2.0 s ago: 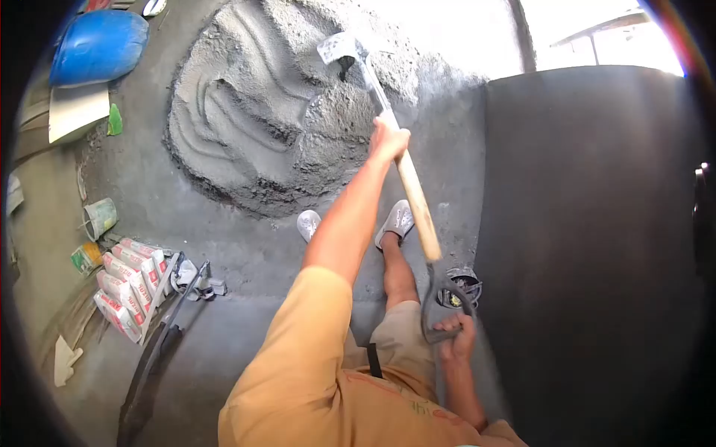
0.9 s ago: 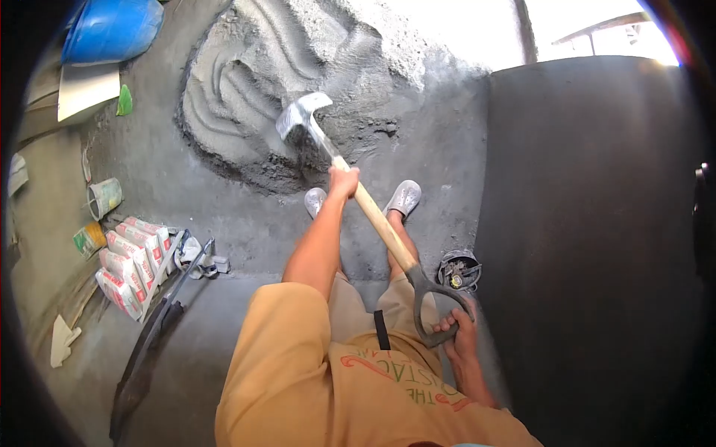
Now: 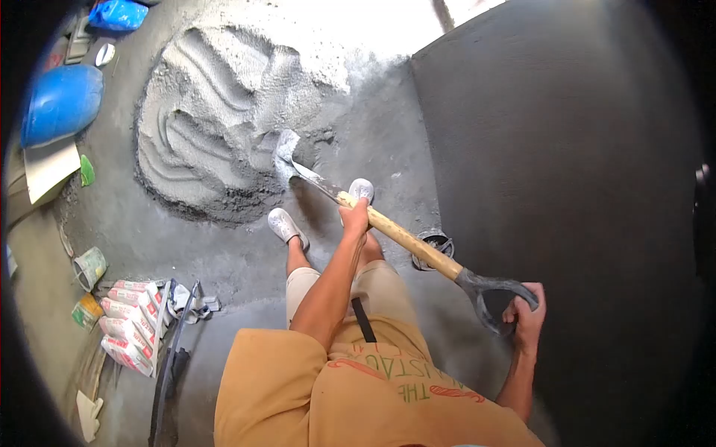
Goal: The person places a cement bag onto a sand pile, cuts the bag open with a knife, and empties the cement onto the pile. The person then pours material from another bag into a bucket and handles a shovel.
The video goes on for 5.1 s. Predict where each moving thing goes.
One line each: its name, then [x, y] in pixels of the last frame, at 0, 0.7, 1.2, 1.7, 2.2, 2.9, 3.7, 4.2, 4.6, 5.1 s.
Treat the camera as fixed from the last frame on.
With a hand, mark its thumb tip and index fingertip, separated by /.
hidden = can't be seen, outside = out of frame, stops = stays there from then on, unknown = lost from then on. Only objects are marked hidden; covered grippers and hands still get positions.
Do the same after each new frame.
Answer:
shovel with wooden shaft: [392, 229] [469, 182] [471, 148] [446, 144] stops
red and white Rizal cement bag: [128, 336] [128, 336] [128, 336] [128, 336] [128, 336] [128, 336] [114, 317] stops
left hand: [364, 198]/[362, 201] [448, 165]/[456, 174] [234, 280]/[230, 282] [236, 357]/[245, 356] [157, 363]/[163, 358] [139, 347]/[143, 337] [137, 326]/[140, 320] [140, 326]/[146, 325] stops
right hand: [519, 298]/[521, 289] [605, 309]/[636, 279] [601, 225]/[618, 202] [272, 254]/[263, 224] [185, 301]/[189, 287] [87, 360]/[86, 356] [100, 328]/[102, 319] [106, 329]/[109, 325] stops

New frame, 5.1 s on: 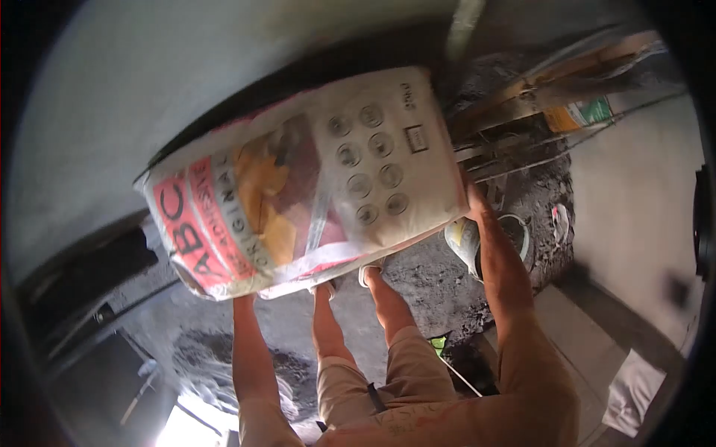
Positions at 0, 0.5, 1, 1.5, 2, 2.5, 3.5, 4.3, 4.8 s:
red and white Rizal cement bag: [364, 259] [402, 209] [379, 227] [369, 251] [366, 295] [387, 318] [361, 275] [354, 259] [340, 277]
ABC tile adhesive bag: [302, 184] [312, 176] [294, 176] [308, 182] [325, 228] [331, 233] [311, 144] stops
left hand: [255, 258]/[246, 247] [267, 259]/[256, 247] [289, 267]/[279, 257] [273, 264]/[267, 253] [262, 290]/[265, 276] [249, 331]/[263, 321] [252, 316]/[270, 312] [259, 303]/[271, 289] [317, 315]/[317, 307]
right hand: [464, 166]/[446, 168] [457, 161]/[444, 166] [443, 132]/[432, 132] [458, 162]/[449, 160] [466, 226]/[456, 221] [512, 237]/[490, 238] [491, 262]/[474, 256] [432, 274]/[421, 267] [398, 287]/[392, 289]

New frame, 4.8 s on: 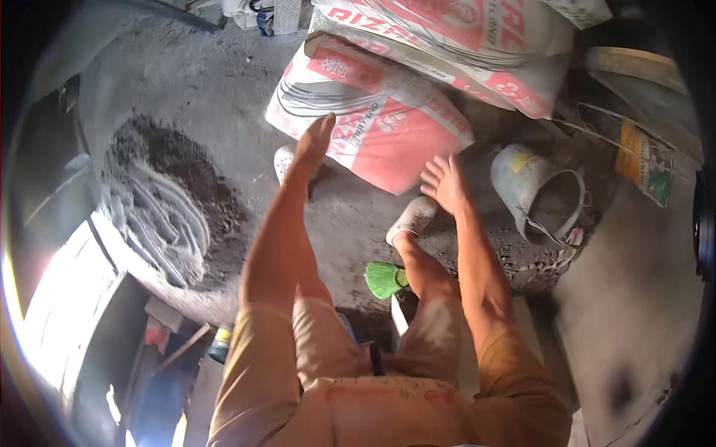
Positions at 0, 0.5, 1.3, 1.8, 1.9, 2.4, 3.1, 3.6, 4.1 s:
red and white Rizal cement bag: [369, 117] [369, 117] [369, 117] [369, 117] [369, 117] [351, 116] [313, 175] [290, 179] [290, 179]
left hand: [330, 119]/[330, 117] [307, 291]/[305, 284] [183, 318]/[191, 312] [206, 255]/[219, 252] [228, 156]/[235, 163] [287, 55]/[296, 60] [229, 149]/[237, 151] [207, 256]/[219, 251] [219, 239]/[234, 235]
right hand: [459, 156]/[436, 160] [517, 274]/[520, 266] [358, 369]/[381, 342] [467, 274]/[447, 266] [470, 210]/[450, 210] [449, 147]/[441, 141] [395, 190]/[387, 194] [263, 197]/[279, 191] [219, 149]/[249, 139]

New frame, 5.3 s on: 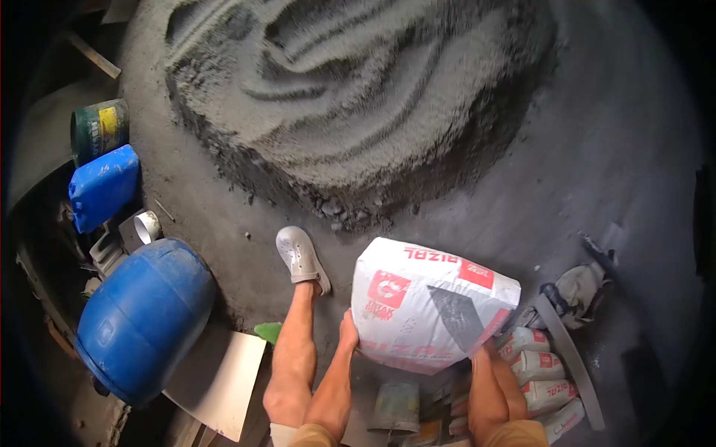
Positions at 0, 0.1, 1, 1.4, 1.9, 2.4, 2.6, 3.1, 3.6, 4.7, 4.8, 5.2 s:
red and white Rizal cement bag: [431, 307] [425, 301] [314, 15] [314, 15] [314, 15] [314, 15] [314, 15] [314, 15] [314, 15] hidden hidden hidden
left hand: [349, 309]/[357, 311] [336, 314]/[344, 313] outside unknown

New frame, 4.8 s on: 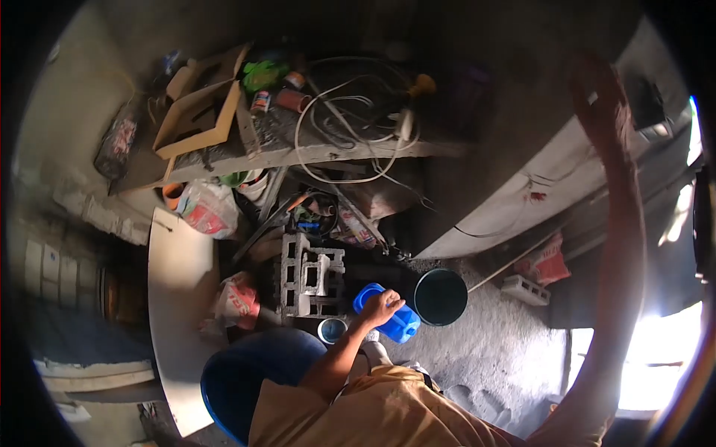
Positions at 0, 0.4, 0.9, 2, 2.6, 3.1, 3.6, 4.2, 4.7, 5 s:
left hand: [402, 302]/[396, 299] [337, 283]/[334, 285] [296, 211]/[295, 210] [304, 140]/[296, 137] [200, 142]/[213, 154] [209, 122]/[217, 130] [190, 114]/[201, 119] [182, 128]/[194, 133] [186, 120]/[199, 124] [195, 120]/[206, 126]
right hand: [579, 80]/[581, 54] [552, 65]/[553, 45] [557, 69]/[561, 56] [554, 66]/[556, 56] [549, 59]/[554, 54] [554, 66]/[558, 56] [556, 75]/[562, 70] [567, 70]/[569, 58] stops

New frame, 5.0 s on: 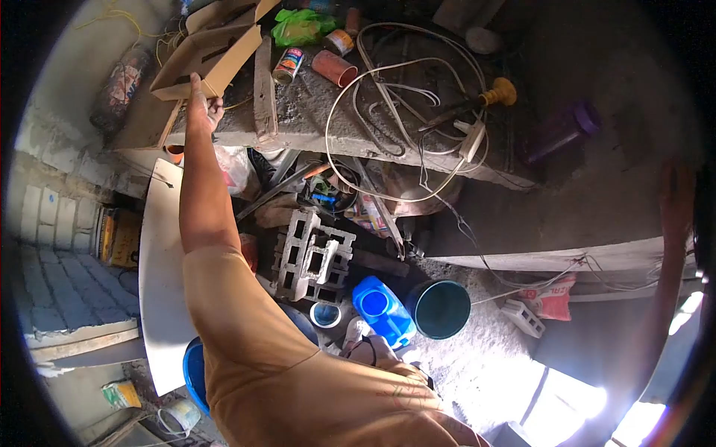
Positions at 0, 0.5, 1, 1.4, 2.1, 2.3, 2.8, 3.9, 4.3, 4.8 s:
long knife with black and orange handle: hidden hidden [214, 109] [221, 108] [223, 146] [218, 177] [283, 289] outside outside outside
left hand: [198, 78]/[213, 87] [228, 102]/[217, 101] [226, 105]/[208, 101] [233, 105]/[210, 106] [216, 178]/[218, 180] [198, 237]/[203, 235] [213, 360]/[207, 334] outside outside outside
right hand: [672, 169]/[679, 159] [673, 172]/[680, 160] [673, 171]/[681, 162] [671, 168]/[678, 160] [671, 168]/[675, 161] [669, 164]/[675, 154] [550, 360]/[558, 329] outside outside outside

